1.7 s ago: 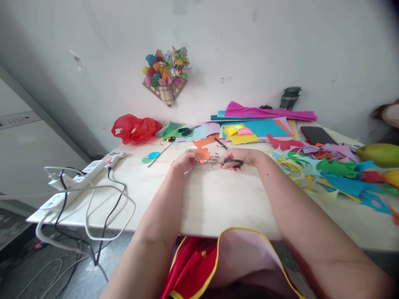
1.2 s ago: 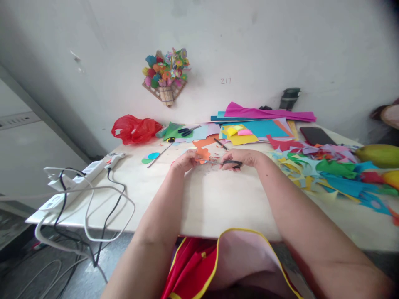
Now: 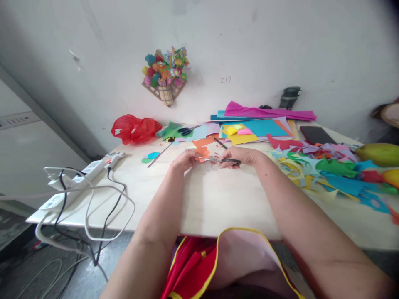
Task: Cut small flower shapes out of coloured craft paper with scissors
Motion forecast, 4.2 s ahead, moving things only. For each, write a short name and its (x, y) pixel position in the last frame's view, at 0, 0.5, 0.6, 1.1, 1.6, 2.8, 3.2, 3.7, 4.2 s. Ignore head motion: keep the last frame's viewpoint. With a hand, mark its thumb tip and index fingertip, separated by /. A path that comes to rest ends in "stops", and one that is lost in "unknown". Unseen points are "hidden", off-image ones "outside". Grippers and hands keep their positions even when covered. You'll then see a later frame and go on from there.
orange paper flower: (203, 153) (202, 152) (202, 152) (195, 148) (195, 144) (202, 146) (202, 146) (202, 147) (207, 151)
left hand: (200, 156)/(198, 154) (199, 156)/(199, 154) (198, 156)/(199, 154) (195, 150)/(195, 148) (195, 147)/(192, 146) (204, 150)/(202, 149) (204, 150)/(201, 150) (203, 150)/(201, 149) (207, 155)/(205, 155)
right hand: (217, 170)/(221, 169) (215, 172)/(222, 169) (215, 172)/(222, 169) (216, 172)/(224, 170) (218, 167)/(223, 163) (208, 153)/(209, 153) (209, 153)/(211, 153) (220, 149)/(222, 152) (208, 146)/(213, 152)

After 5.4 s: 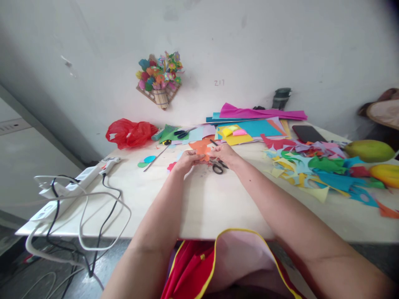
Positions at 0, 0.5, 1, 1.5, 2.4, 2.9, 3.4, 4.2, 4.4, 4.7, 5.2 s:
black-handled scissors: (216, 164) (216, 164) (216, 164) (216, 164) (216, 161) (218, 154) (214, 157) (210, 157) stops
orange paper flower: (204, 154) (205, 154) (204, 150) (203, 149) (196, 147) (195, 146) stops
left hand: (205, 156)/(204, 156) (206, 156)/(202, 156) (206, 154)/(204, 154) (206, 151)/(201, 153) (200, 149)/(195, 152) (197, 148)/(191, 151) (197, 147)/(194, 147) stops
right hand: (205, 155)/(210, 155) (205, 155)/(210, 155) (205, 153)/(211, 154) (204, 150)/(209, 151) (219, 166)/(216, 161) (214, 156)/(213, 155) (204, 154)/(209, 159) (200, 154)/(205, 160) stops

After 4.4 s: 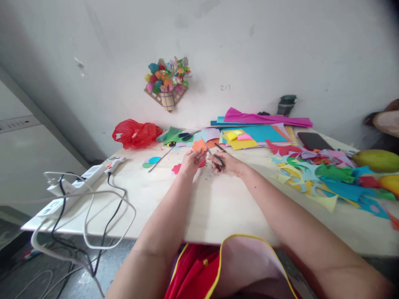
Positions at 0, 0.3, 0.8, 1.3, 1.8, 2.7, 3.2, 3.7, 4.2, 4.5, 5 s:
black-handled scissors: (216, 160) (216, 160) (216, 160) (216, 159) (216, 159) (221, 158) (220, 159) (228, 162) (228, 164) (228, 165) (227, 168)
orange paper flower: (199, 147) (199, 147) (199, 147) (199, 147) (198, 148) (198, 149) (199, 150) (197, 154) (199, 157) (199, 158) (202, 162)
left hand: (201, 150)/(197, 149) (200, 150)/(197, 150) (201, 150)/(197, 149) (200, 150)/(197, 149) (200, 150)/(197, 149) (198, 152)/(195, 150) (199, 153)/(196, 150) (195, 154)/(194, 151) (197, 160)/(200, 154) (197, 161)/(199, 156) (199, 164)/(201, 160)
right hand: (206, 157)/(211, 163) (206, 157)/(212, 163) (206, 159)/(212, 162) (207, 159)/(211, 162) (206, 159)/(211, 163) (215, 160)/(220, 165) (212, 161)/(218, 165) (228, 168)/(226, 170) (228, 172)/(224, 171) (225, 174)/(223, 173) (224, 178)/(223, 175)

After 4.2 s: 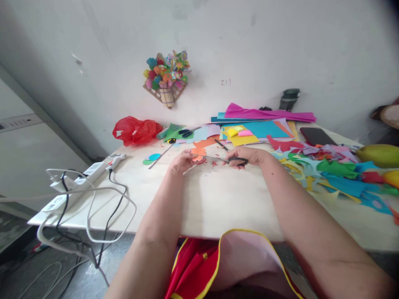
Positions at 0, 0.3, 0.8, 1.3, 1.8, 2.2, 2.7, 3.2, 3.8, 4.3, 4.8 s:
orange paper flower: (198, 154) (199, 155) (201, 158) (203, 159) (203, 159) (203, 159) (203, 157) (203, 155) (198, 149) (201, 147) (205, 147)
left hand: (196, 156)/(199, 150) (196, 158)/(199, 153) (199, 160)/(201, 156) (199, 160)/(200, 158) (201, 161)/(199, 159) (200, 161)/(201, 159) (200, 160)/(200, 157) (200, 158)/(196, 156) (197, 152)/(195, 149) (202, 150)/(199, 149) (207, 151)/(204, 152)
right hand: (227, 168)/(223, 168) (225, 170)/(223, 169) (223, 174)/(222, 171) (223, 175)/(222, 172) (222, 175)/(221, 171) (222, 175)/(220, 171) (221, 173)/(219, 170) (218, 173)/(218, 169) (220, 175)/(225, 171) (222, 159)/(224, 159) (211, 153)/(212, 155)

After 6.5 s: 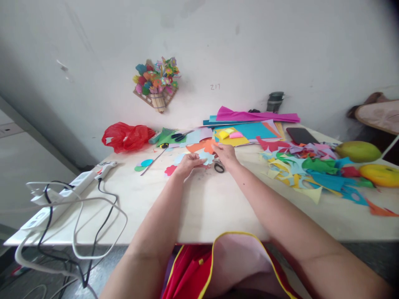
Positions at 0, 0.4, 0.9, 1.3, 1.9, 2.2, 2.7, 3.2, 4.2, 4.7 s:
black-handled scissors: (218, 165) (218, 165) (215, 163) (216, 154) (210, 148) (211, 146) (212, 148) (210, 153) (207, 159) (207, 159)
orange paper flower: (210, 148) (231, 154) hidden hidden hidden hidden hidden hidden (234, 156) (234, 156)
light blue paper flower: (205, 157) (204, 156) (196, 151) (196, 152) (203, 155) (203, 155) (199, 151) (195, 149) stops
left hand: (207, 160)/(199, 161) (204, 159)/(203, 158) (198, 154)/(196, 153) (197, 154)/(197, 151) (202, 159)/(199, 160) (192, 146)/(197, 156) (203, 155)/(201, 152) (200, 151)/(198, 151) stops
right hand: (211, 145)/(212, 154) (235, 148)/(237, 147) (219, 166)/(219, 163) (220, 159)/(217, 155) (206, 156)/(209, 149) (207, 154)/(210, 145) (205, 150)/(210, 146) (203, 153)/(209, 157) (202, 157)/(206, 162) (201, 158)/(208, 163)

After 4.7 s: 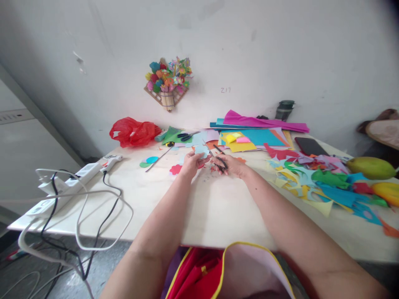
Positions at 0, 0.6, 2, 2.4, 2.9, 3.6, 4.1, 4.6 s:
black-handled scissors: (217, 161) (217, 161) (216, 161) (217, 160) (218, 159) (222, 150) stops
light blue paper flower: (201, 150) (201, 150) (201, 150) (201, 150) (202, 151) (207, 153) (209, 158) (208, 159)
right hand: (208, 159)/(214, 165) (209, 159)/(213, 164) (208, 161)/(214, 165) (209, 161)/(214, 164) (210, 158)/(213, 162) (212, 155)/(217, 149) stops

